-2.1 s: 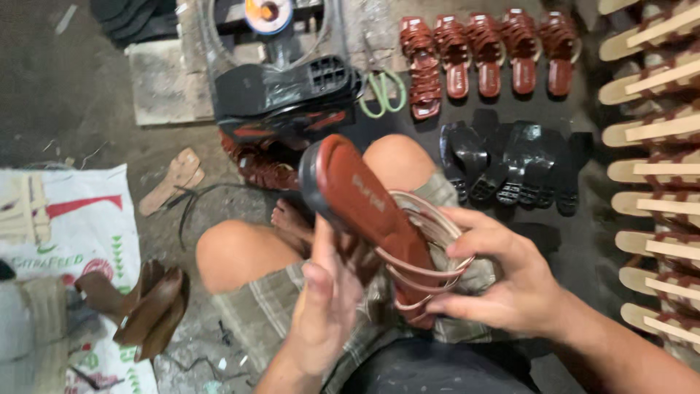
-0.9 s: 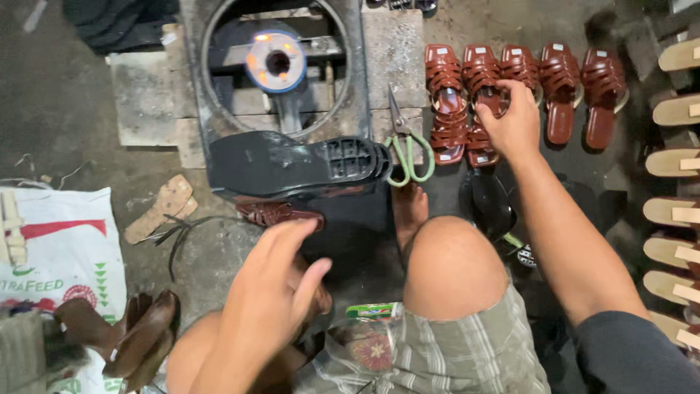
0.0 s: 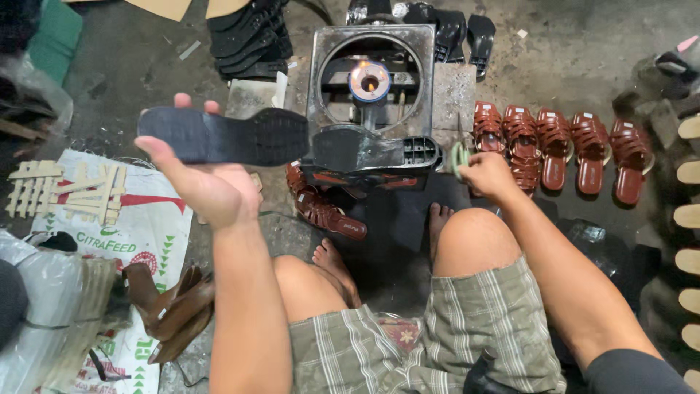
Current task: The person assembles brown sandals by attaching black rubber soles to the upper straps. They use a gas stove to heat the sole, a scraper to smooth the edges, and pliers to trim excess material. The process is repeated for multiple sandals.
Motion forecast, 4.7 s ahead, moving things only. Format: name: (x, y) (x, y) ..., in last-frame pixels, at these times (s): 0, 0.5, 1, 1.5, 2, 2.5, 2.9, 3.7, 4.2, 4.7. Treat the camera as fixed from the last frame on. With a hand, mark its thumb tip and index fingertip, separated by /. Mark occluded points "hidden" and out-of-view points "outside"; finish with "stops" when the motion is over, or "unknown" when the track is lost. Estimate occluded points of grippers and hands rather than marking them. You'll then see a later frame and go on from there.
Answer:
black rubber sole: (223, 137) (381, 343) outside outside outside outside outside (412, 378) (397, 299) (402, 349)
green-handled scissors: (459, 149) (582, 367) outside outside outside outside outside (609, 367) (506, 373) (493, 387)
left hand: (157, 146)/(165, 110) (388, 375)/(378, 335) outside outside outside outside outside outside/(396, 380) (365, 356)/(365, 314) (385, 350)/(381, 333)
right hand: (458, 169)/(468, 163) (571, 375)/(529, 323) outside/(470, 374) outside/(502, 374) outside/(513, 365) outside/(528, 359) outside/(513, 360) (582, 380)/(569, 326) (470, 389)/(474, 352) outside/(485, 352)

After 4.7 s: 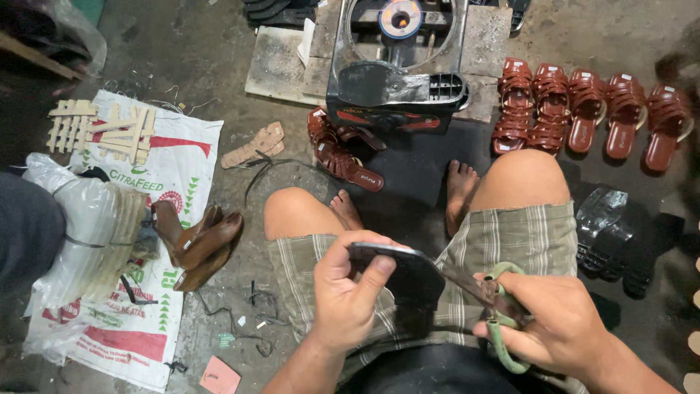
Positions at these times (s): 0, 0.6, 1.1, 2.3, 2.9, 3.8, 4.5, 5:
black rubber sole: (402, 274) (408, 290) (435, 320) (377, 51) (401, 29) (376, 40) (473, 265) (473, 265)
green-handled scissors: (490, 301) (519, 304) (524, 320) (475, 125) stops
brown strappy sandal: (348, 166) (348, 166) (348, 166) (348, 166) (348, 166) (348, 166) (329, 182) (296, 200)
left hand: (386, 261)/(384, 247) (410, 294)/(417, 274) (434, 322)/(446, 298) (318, 36)/(332, 25) (365, 59)/(340, 24) (363, 78)/(347, 60) (342, 198)/(340, 178) (282, 203)/(279, 195)
right hand: (478, 328)/(485, 276) (511, 340)/(512, 281) (538, 347)/(529, 286) (436, 86)/(444, 46) (448, 54)/(461, 24) (449, 48)/outside (572, 260)/(575, 234) (560, 239)/(566, 223)

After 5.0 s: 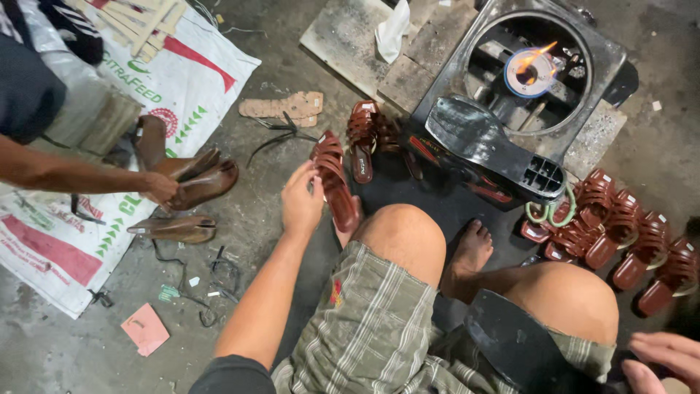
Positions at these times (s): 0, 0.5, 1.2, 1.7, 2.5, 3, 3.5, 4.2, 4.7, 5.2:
black rubber sole: (525, 350) (525, 350) (525, 350) (525, 350) (525, 350) (626, 383) outside outside outside outside
brown strappy sandal: (334, 182) (479, 384) (609, 112) (453, 34) (559, 289) outside outside outside outside outside
left hand: (319, 180)/(317, 169) (489, 340)/(504, 294) (512, 238)/(498, 200) (513, 248)/(496, 210) (574, 264)/(574, 142) (505, 359)/(501, 299) (503, 383)/(511, 325) outside/(555, 387) outside/(540, 389) outside/(513, 377)
right hand: (611, 351)/(625, 340) (569, 374)/(563, 331) (669, 160)/(686, 139) (481, 38)/(488, 21) (631, 302)/(639, 264) outside outside outside/(555, 393) outside outside

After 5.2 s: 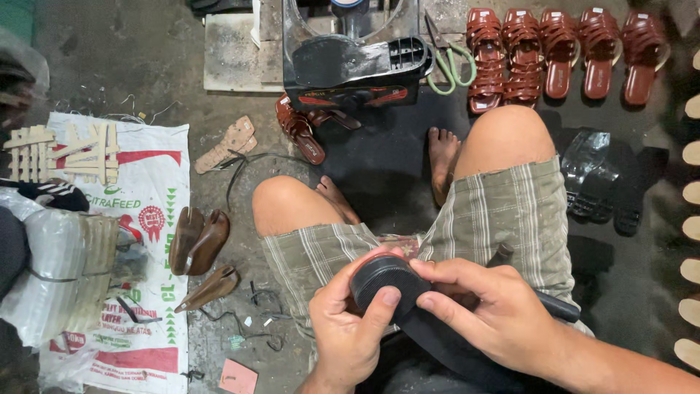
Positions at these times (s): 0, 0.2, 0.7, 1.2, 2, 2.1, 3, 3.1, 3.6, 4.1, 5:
black rubber sole: (427, 317) (419, 304) (475, 294) (472, 289) (445, 260) (442, 254) (387, 243) (382, 240) (393, 240) (400, 247) (482, 238)
brown strappy sandal: (416, 298) (405, 267) (444, 271) (433, 267) (423, 259) (422, 254) (378, 272) (374, 265) (383, 249) (402, 244) (505, 247)
left hand: (392, 290)/(383, 251) (336, 268)/(332, 236) (419, 361)/(389, 266) (437, 308)/(417, 238) (408, 252)/(396, 209) (401, 246)/(388, 204) (297, 216)/(290, 192) (276, 232)/(267, 205) (421, 265)/(414, 228) (439, 250)/(437, 231) (486, 239)/(475, 219)
right hand: (427, 305)/(413, 265) (468, 326)/(455, 285) (498, 252)/(502, 233) (475, 248)/(481, 227) (453, 233)/(455, 220) (453, 230)/(455, 212) (470, 281)/(439, 217) (472, 312)/(447, 236) (448, 255)/(451, 217) (468, 257)/(464, 222) (586, 266)/(559, 216)

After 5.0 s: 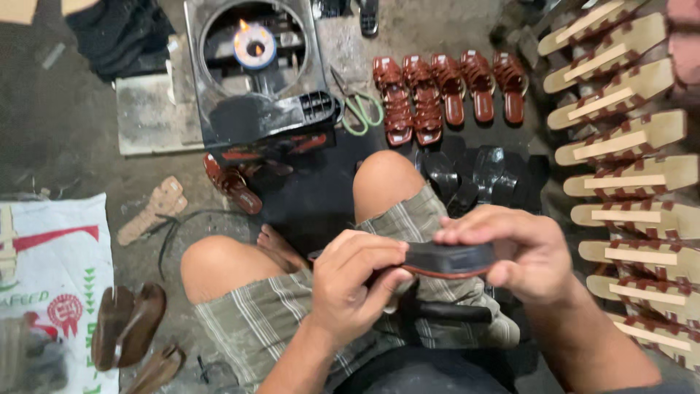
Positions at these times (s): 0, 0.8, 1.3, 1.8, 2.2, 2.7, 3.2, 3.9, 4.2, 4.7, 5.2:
black rubber sole: (427, 258) (402, 282) (359, 284) (366, 270) (351, 272) (336, 275) (323, 277) (338, 325) (344, 320) (349, 321) (350, 324)
brown strappy sandal: (427, 271) (406, 293) (363, 290) (369, 280) (352, 218) (355, 286) (317, 295) (326, 333) (333, 329) stops
black-handled hammer-like tool: (443, 312) (443, 312) (443, 312) (443, 312) hidden hidden hidden (442, 338) (420, 340) (418, 331) (411, 320)
left hand: (411, 266)/(398, 251) (392, 373)/(353, 324) (370, 308)/(333, 281) (337, 310)/(334, 285) (354, 298)/(329, 258) (325, 278)/(328, 250) (322, 297)/(268, 246) (358, 392)/(303, 284) (371, 379)/(314, 283) (367, 362)/(314, 281) (360, 357)/(316, 282)
right hand: (490, 278)/(463, 237) (411, 362)/(380, 323) (378, 289)/(362, 267) (383, 292)/(371, 273) (376, 260)/(362, 249) (394, 276)/(390, 272) (384, 327)/(368, 285) (430, 362)/(413, 346) (408, 379)/(393, 369) (402, 369)/(389, 358) (394, 360)/(381, 350)

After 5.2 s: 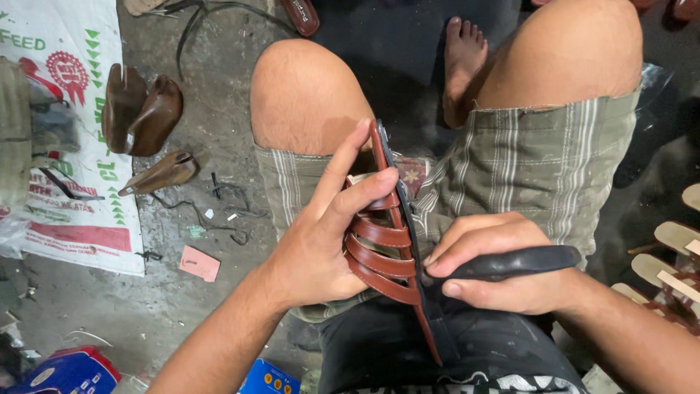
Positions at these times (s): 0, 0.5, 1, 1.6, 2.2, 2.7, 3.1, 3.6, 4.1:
black rubber sole: (413, 241) (414, 239) (402, 241) (402, 246) (409, 255) (405, 248) (402, 197) (426, 232) (427, 239)
brown strappy sandal: (392, 243) (390, 241) (379, 242) (379, 247) (384, 256) (381, 251) (374, 208) (402, 234) (399, 242)
black-handled hammer-like tool: (503, 264) (503, 260) (491, 240) (500, 239) (504, 219) (494, 204) (530, 177) (544, 240) (550, 254)
left hand: (405, 273)/(390, 176) (395, 300)/(380, 164) (398, 269)/(356, 135) (395, 249)/(358, 123) (396, 241)/(368, 122) (380, 220)/(363, 127) (385, 199)/(360, 96) (418, 252)/(402, 153) (416, 245)/(404, 165)
right hand: (446, 289)/(435, 274) (444, 280)/(435, 266) (435, 265)/(425, 251) (434, 249)/(424, 235) (435, 245)/(424, 229) (427, 228)/(420, 210) (451, 212)/(441, 193) (465, 256)/(461, 241) (462, 255)/(458, 239)

